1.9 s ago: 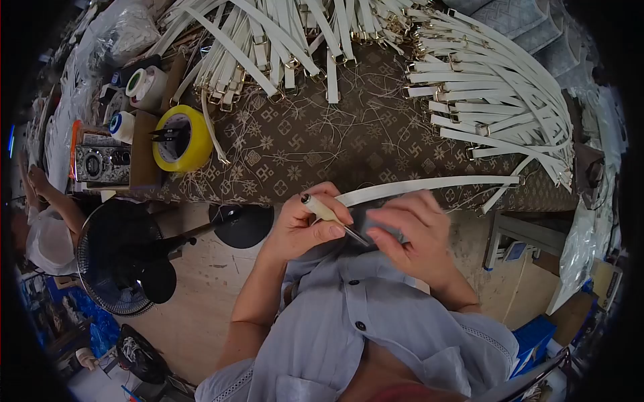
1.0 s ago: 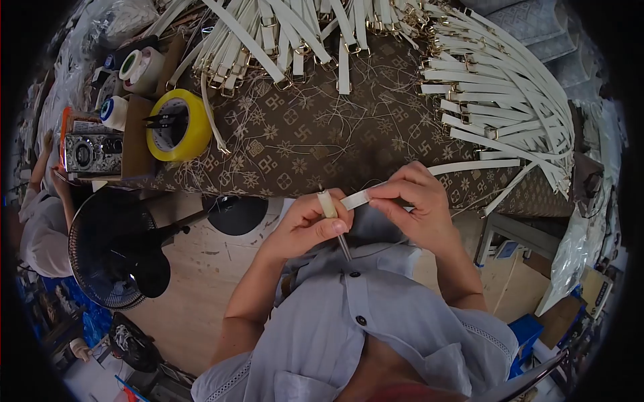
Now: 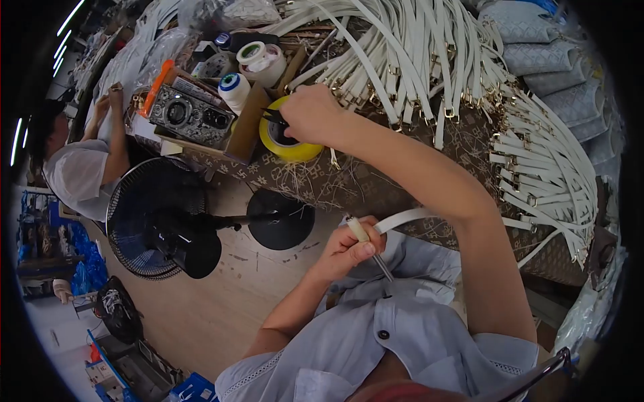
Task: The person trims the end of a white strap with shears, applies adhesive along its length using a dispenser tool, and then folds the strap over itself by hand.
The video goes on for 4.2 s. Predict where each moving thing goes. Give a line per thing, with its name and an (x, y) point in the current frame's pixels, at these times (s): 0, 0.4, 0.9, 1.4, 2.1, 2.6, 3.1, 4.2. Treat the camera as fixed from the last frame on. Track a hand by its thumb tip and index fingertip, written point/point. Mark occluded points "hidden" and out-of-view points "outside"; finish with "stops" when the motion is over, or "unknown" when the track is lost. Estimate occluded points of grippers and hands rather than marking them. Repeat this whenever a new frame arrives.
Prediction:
white strap with gold buckles: (411, 215) (433, 209) (448, 229) (443, 241) (446, 245) stops
cream and metal pen-shaped tool: (364, 239) (374, 239) (414, 247) (417, 248) stops
black thread snips: (278, 119) (367, 73) (468, 234) (462, 238) (463, 243) stops
left hand: (371, 250)/(375, 252) (379, 246)/(381, 251) (423, 258)/(419, 260) (425, 257)/(421, 266) stops
right hand: (295, 126)/(297, 119) (371, 70)/(351, 65) (459, 253)/(459, 223) (459, 256)/(456, 233) (460, 257)/(455, 239) (460, 261)/(455, 242) (460, 260)/(456, 245) (460, 263)/(457, 238)

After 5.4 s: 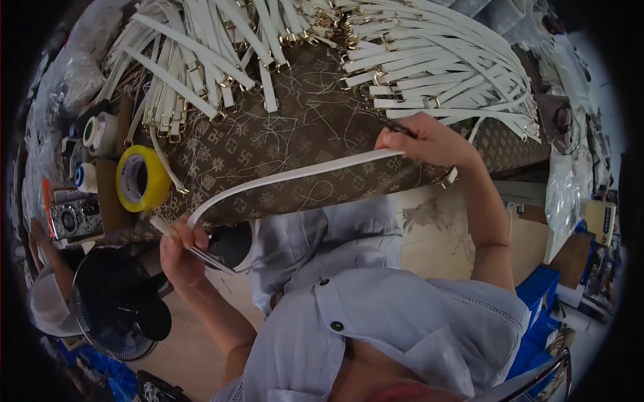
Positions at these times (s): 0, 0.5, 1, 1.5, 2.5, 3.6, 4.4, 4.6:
white strap with gold buckles: (297, 173) (414, 114) (454, 9) (459, 13) hidden hidden hidden hidden
cream and metal pen-shaped tool: (186, 244) (239, 230) (283, 186) (271, 223) (232, 249) (286, 184) (437, 144) (453, 155)
black thread snips: (399, 129) (502, 64) (524, 41) (453, 73) (132, 183) (140, 169) stops
left hand: (164, 241)/(184, 245) (237, 229)/(248, 234) (288, 178)/(292, 189) (276, 221)/(285, 226) (227, 248)/(238, 237) (275, 185)/(284, 164) (228, 69)/(233, 58) (242, 77)/(239, 69)
right hand: (384, 139)/(383, 151) (483, 52)/(487, 60) (515, 29)/(516, 28) (446, 73)/(453, 55) (133, 183)/(128, 176) (306, 236)/(288, 188) (439, 147)/(415, 121) (444, 156)/(434, 130)

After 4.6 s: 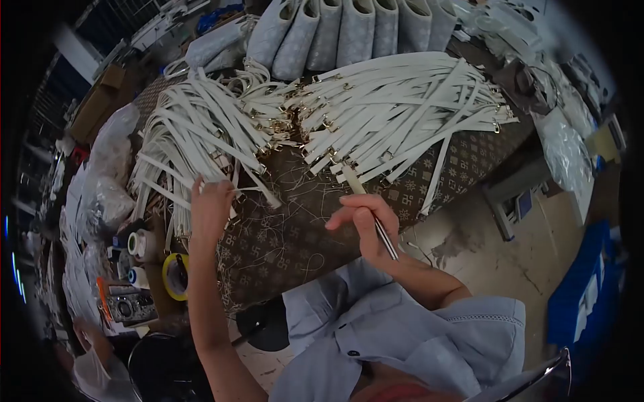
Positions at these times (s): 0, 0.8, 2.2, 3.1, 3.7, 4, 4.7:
white strap with gold buckles: (181, 179) (344, 249) (309, 240) (329, 236) (320, 242) stops
cream and metal pen-shaped tool: (368, 206) (437, 180) (355, 201) (323, 212) (337, 221) stops
left hand: (234, 194)/(230, 189) (234, 303)/(224, 299) (249, 283)/(243, 273) (303, 258)/(297, 251) (298, 254)/(293, 252) (303, 259)/(300, 251) (215, 325)/(272, 299)
right hand: (359, 210)/(346, 195) (419, 160)/(419, 157) (364, 191)/(341, 193) (309, 219)/(305, 210) (325, 236)/(317, 226) stops

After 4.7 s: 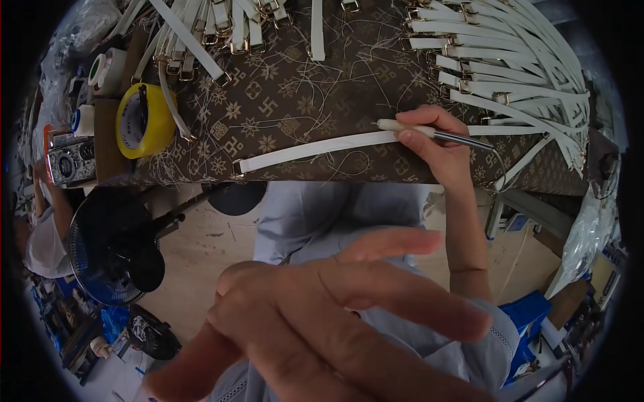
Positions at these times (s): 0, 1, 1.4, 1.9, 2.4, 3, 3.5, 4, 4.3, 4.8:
cream and metal pen-shaped tool: (431, 132) (429, 133) (429, 133) (430, 134) (417, 148) (418, 155) (413, 154) stops
left hand: (170, 374)/(394, 397) (171, 288)/(261, 275) (333, 154)/(330, 129) (341, 148)/(337, 144) (340, 138)/(332, 132) (340, 137)/(332, 133) unknown
right hand: (398, 136)/(397, 119) (397, 136)/(396, 119) (396, 134)/(396, 118) (397, 138)/(397, 120) (382, 155)/(386, 143) (384, 162)/(387, 146) (379, 163)/(382, 148) stops

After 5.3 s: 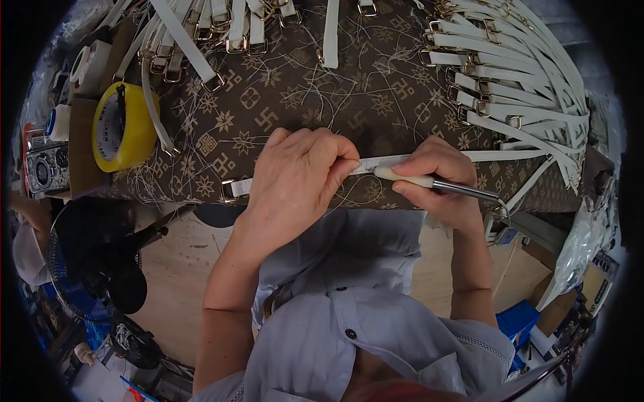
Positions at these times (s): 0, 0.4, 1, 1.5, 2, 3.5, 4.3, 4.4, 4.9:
white strap with gold buckles: (387, 162) (390, 161) (387, 163) (385, 165) (373, 167) stops
cream and metal pen-shaped tool: (430, 182) (434, 181) (440, 179) (443, 180) (404, 195) stops
right hand: (393, 190)/(398, 173) (395, 188)/(401, 173) (401, 186)/(409, 167) (401, 190)/(409, 172) (367, 201)/(369, 184) (365, 200)/(366, 181) stops

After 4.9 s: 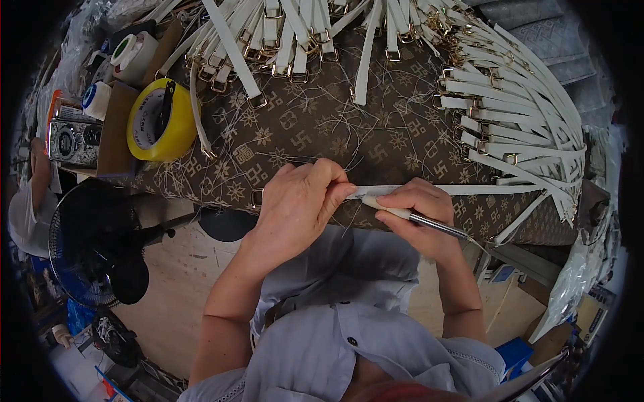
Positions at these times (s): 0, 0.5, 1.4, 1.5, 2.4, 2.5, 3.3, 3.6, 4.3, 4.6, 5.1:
white strap with gold buckles: (385, 190) (385, 189) (386, 190) (382, 191) (395, 182) (396, 182) stops
cream and metal pen-shaped tool: (409, 215) (409, 215) (428, 211) (434, 209) (443, 178) (444, 177) (445, 180) (445, 179) (445, 181) (446, 182) (449, 192)
left hand: (352, 188)/(336, 180) (351, 187)/(335, 180) (262, 161)/(268, 163) (261, 176)/(255, 164) (338, 189)/(333, 168) (362, 203)/(355, 180) (358, 195)/(367, 175) (357, 188)/(357, 180) (366, 195)/(360, 187) (366, 191)/(366, 185) (369, 178)/(365, 172)
right hand: (378, 217)/(381, 199) (378, 218)/(379, 200) (391, 213)/(397, 198) (399, 211)/(405, 195) (416, 170)/(417, 155) (417, 170)/(417, 155) (419, 174)/(418, 158) (419, 174)/(417, 159) (419, 174)/(418, 158) (419, 175)/(419, 161) (421, 187)/(422, 175)

